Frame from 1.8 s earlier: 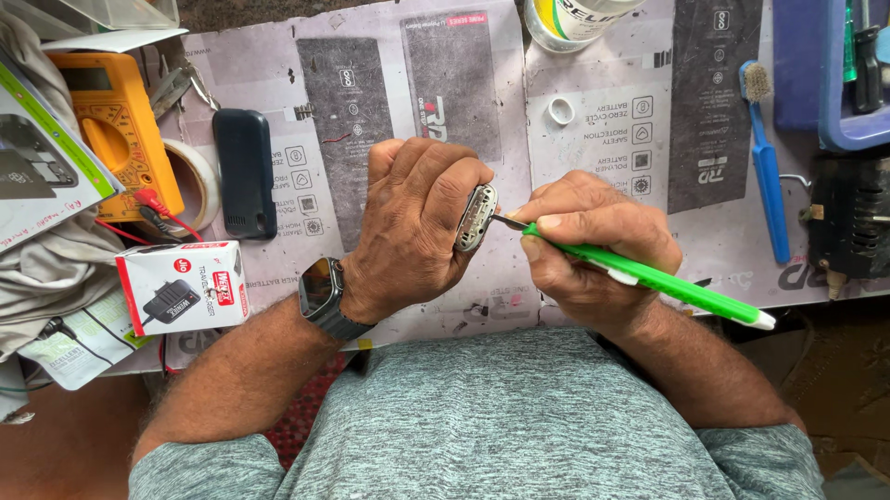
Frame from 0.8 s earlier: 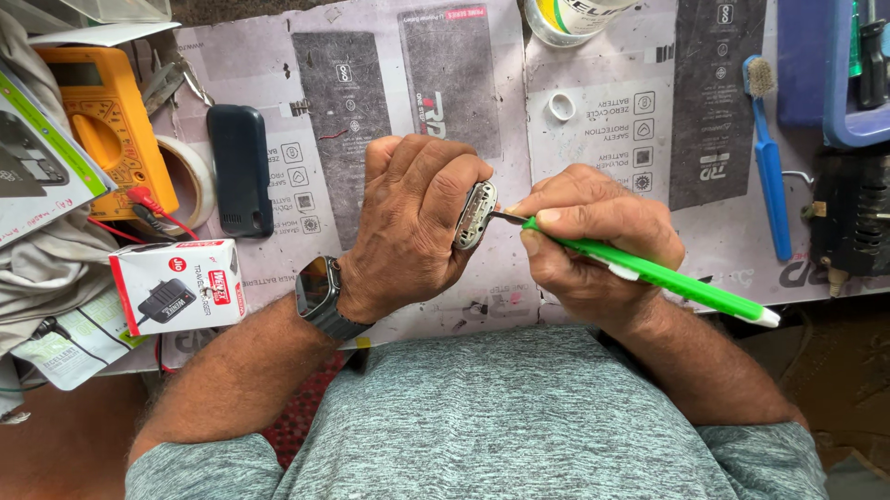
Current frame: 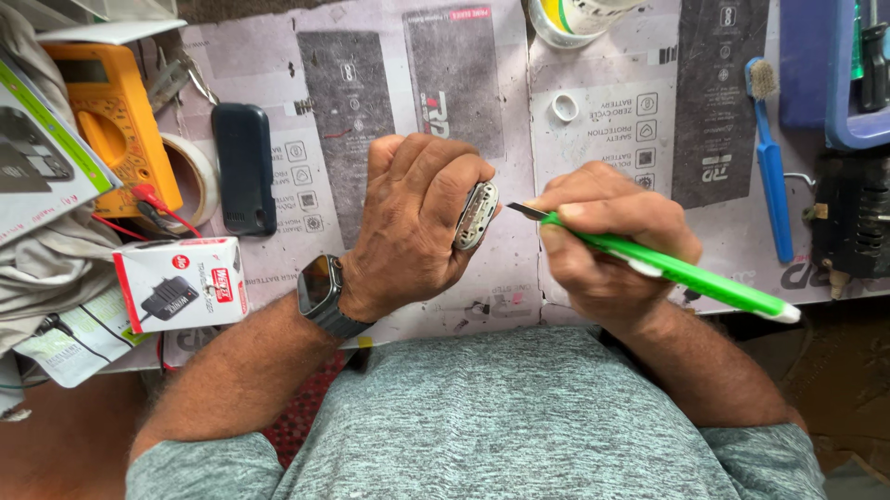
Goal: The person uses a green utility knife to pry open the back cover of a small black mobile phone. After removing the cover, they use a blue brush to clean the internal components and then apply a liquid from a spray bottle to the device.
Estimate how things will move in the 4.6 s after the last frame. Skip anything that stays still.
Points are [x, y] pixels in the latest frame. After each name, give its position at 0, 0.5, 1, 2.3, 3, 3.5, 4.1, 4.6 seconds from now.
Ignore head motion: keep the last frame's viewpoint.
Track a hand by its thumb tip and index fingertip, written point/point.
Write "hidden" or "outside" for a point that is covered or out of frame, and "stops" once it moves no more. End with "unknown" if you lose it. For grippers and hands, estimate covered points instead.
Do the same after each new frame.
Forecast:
small keypad mobile phone: [476, 215] [462, 229] [443, 247] [471, 218] [516, 287] [542, 331] [495, 226] [498, 227]
green utility knife: [656, 262] [684, 256] [665, 267] [655, 257] [670, 330] [689, 394] [675, 272] [663, 280]
left hand: [495, 205]/[490, 166] [494, 217]/[485, 184] [500, 237]/[448, 203] [505, 205]/[475, 172] [524, 271]/[522, 244] [546, 313]/[552, 299] [499, 200]/[501, 183] [497, 201]/[497, 191]
right hand: [547, 219]/[574, 208] [575, 218]/[601, 207] [554, 245]/[577, 224] [532, 235]/[561, 214] [562, 302]/[576, 283] [584, 348]/[602, 341] [573, 238]/[579, 227] [556, 232]/[565, 227]

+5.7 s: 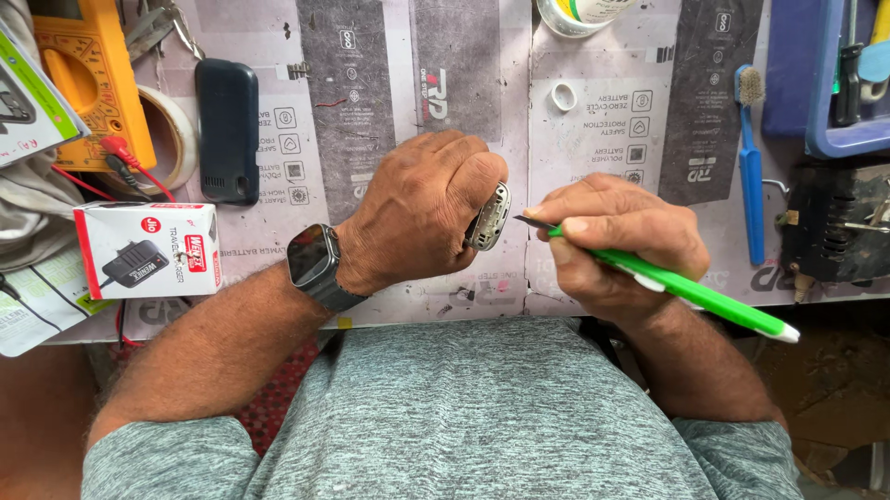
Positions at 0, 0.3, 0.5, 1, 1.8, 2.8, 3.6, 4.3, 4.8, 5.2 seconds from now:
left hand: [486, 194]/[493, 175] [486, 190]/[490, 177] [486, 189]/[490, 177] [487, 187]/[490, 176] [472, 210]/[472, 179] stops
right hand: [552, 219]/[565, 214] [551, 224]/[558, 218] [559, 233]/[563, 218] [543, 224]/[556, 216] [548, 228]/[565, 217] [542, 225]/[554, 215] [546, 225]/[562, 215] [541, 223]/[560, 210] [543, 222]/[563, 205] [538, 232]/[558, 216]

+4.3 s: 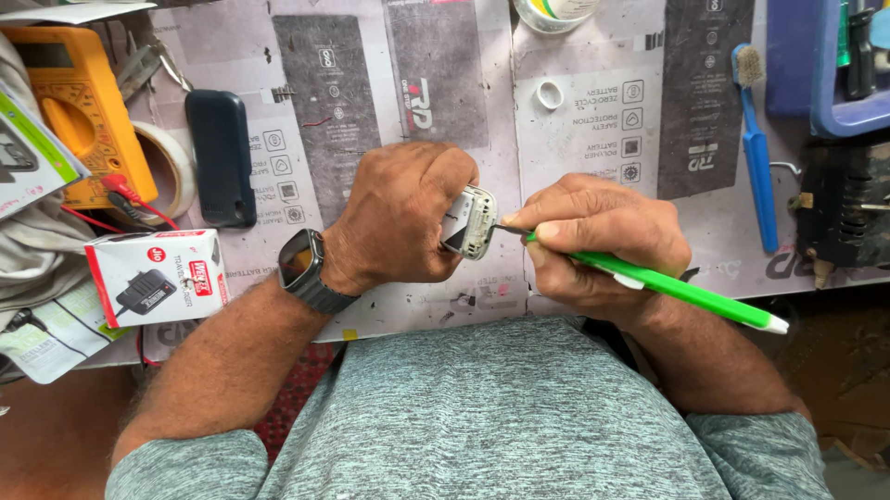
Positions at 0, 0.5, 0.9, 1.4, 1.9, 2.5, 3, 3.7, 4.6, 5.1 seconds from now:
small keypad mobile phone: [470, 222] [468, 222] [470, 224] [468, 225] [470, 227] [469, 223] [472, 225] [467, 227] [449, 226] [464, 246]
green utility knife: [644, 276] [652, 268] [647, 278] [644, 280] [644, 286] [647, 274] [647, 281] [696, 250] [690, 248] [650, 308]
left hand: [463, 213]/[461, 188] [466, 214]/[462, 191] [469, 216]/[463, 192] [462, 217]/[462, 193] [461, 219]/[463, 192] [470, 213]/[461, 192] [467, 217]/[465, 190] [462, 228]/[463, 194] [465, 256]/[482, 185] [474, 252]/[500, 192]
right hand: [531, 232]/[547, 220] [532, 231]/[550, 216] [528, 241]/[545, 227] [528, 240]/[549, 226] [541, 254]/[537, 224] [528, 235]/[544, 220] [529, 232]/[548, 224] [586, 212]/[602, 197] [573, 234]/[586, 219] [522, 275]/[534, 260]

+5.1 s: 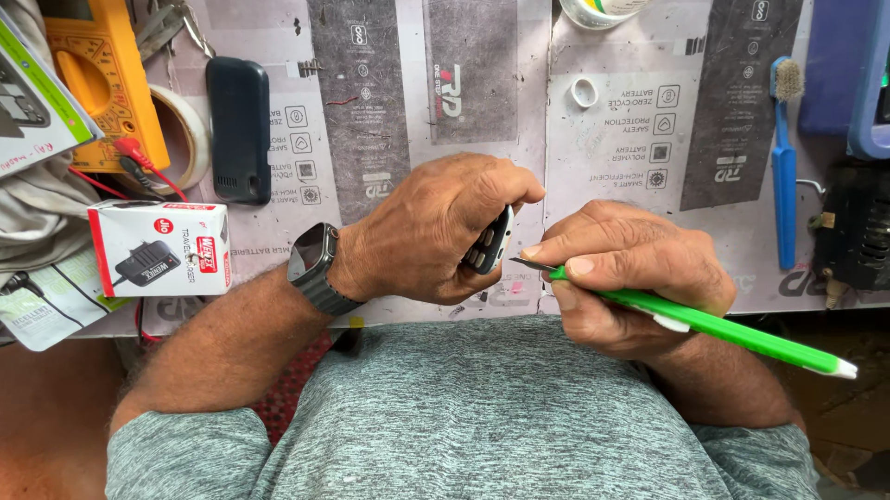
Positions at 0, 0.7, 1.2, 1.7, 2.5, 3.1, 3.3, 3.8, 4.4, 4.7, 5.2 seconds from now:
green utility knife: [686, 315] [670, 323] [676, 300] [668, 303] [661, 303] [670, 302] [663, 298] [661, 296] [661, 297] [662, 297] [677, 289]
left hand: [497, 248]/[534, 187] [507, 253]/[528, 202] [520, 239]/[516, 187] [509, 229]/[503, 202] [507, 236]/[500, 200] [506, 227]/[499, 197] stops
right hand: [550, 273]/[568, 258] [539, 275]/[564, 265] [552, 259]/[574, 250] [541, 263]/[565, 253] [537, 262]/[560, 253] [541, 263]/[563, 247] [539, 259]/[565, 246] [534, 258]/[562, 249] [532, 260]/[563, 249] [536, 254]/[562, 242] [550, 250]/[573, 236]

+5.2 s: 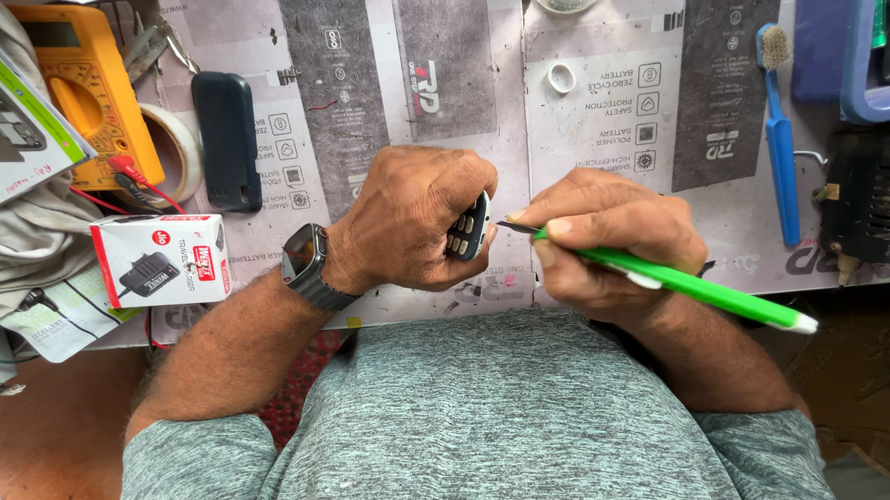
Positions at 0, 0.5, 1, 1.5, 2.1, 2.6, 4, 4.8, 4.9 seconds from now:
green utility knife: [659, 275] [644, 283] [648, 276] [644, 280] [645, 287] [644, 286] [649, 286] [638, 287] [639, 287]
right hand: [532, 242]/[550, 226] [521, 246]/[541, 236] [524, 250]/[539, 233] [518, 252]/[537, 236] [520, 258]/[538, 240] [520, 246]/[542, 237] [525, 260]/[545, 243] [508, 262]/[534, 244] [516, 262]/[538, 241]

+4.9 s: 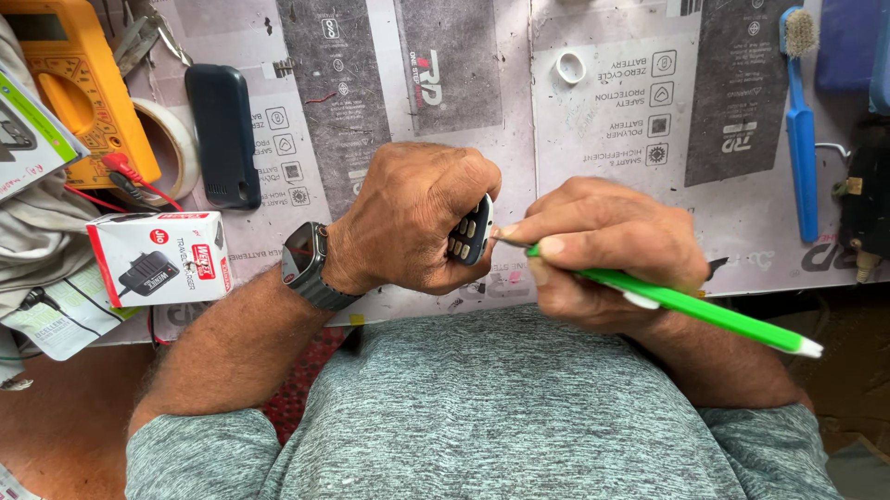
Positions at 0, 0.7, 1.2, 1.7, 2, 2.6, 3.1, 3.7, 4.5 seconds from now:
small keypad mobile phone: [470, 232] [453, 216] [459, 207] [454, 210] [450, 199] [470, 199] [469, 198] [463, 194] [485, 214]
green utility knife: [658, 294] [687, 294] [665, 285] [676, 267] [687, 265] [677, 291] [670, 292] [816, 334] [680, 206]
left hand: [493, 227]/[483, 198] [497, 216]/[461, 167] [518, 230]/[459, 164] [513, 213]/[455, 167] [484, 215]/[449, 151] [510, 205]/[463, 172] [507, 200]/[460, 174] [499, 189]/[459, 149] [511, 206]/[534, 158]
right hand: [527, 265]/[550, 244] [544, 263]/[566, 245] [527, 245]/[550, 229] [536, 246]/[555, 229] [543, 235]/[572, 221] [540, 234]/[572, 225] [531, 235]/[561, 227] [678, 244]/[743, 218] [849, 79]/[852, 67]

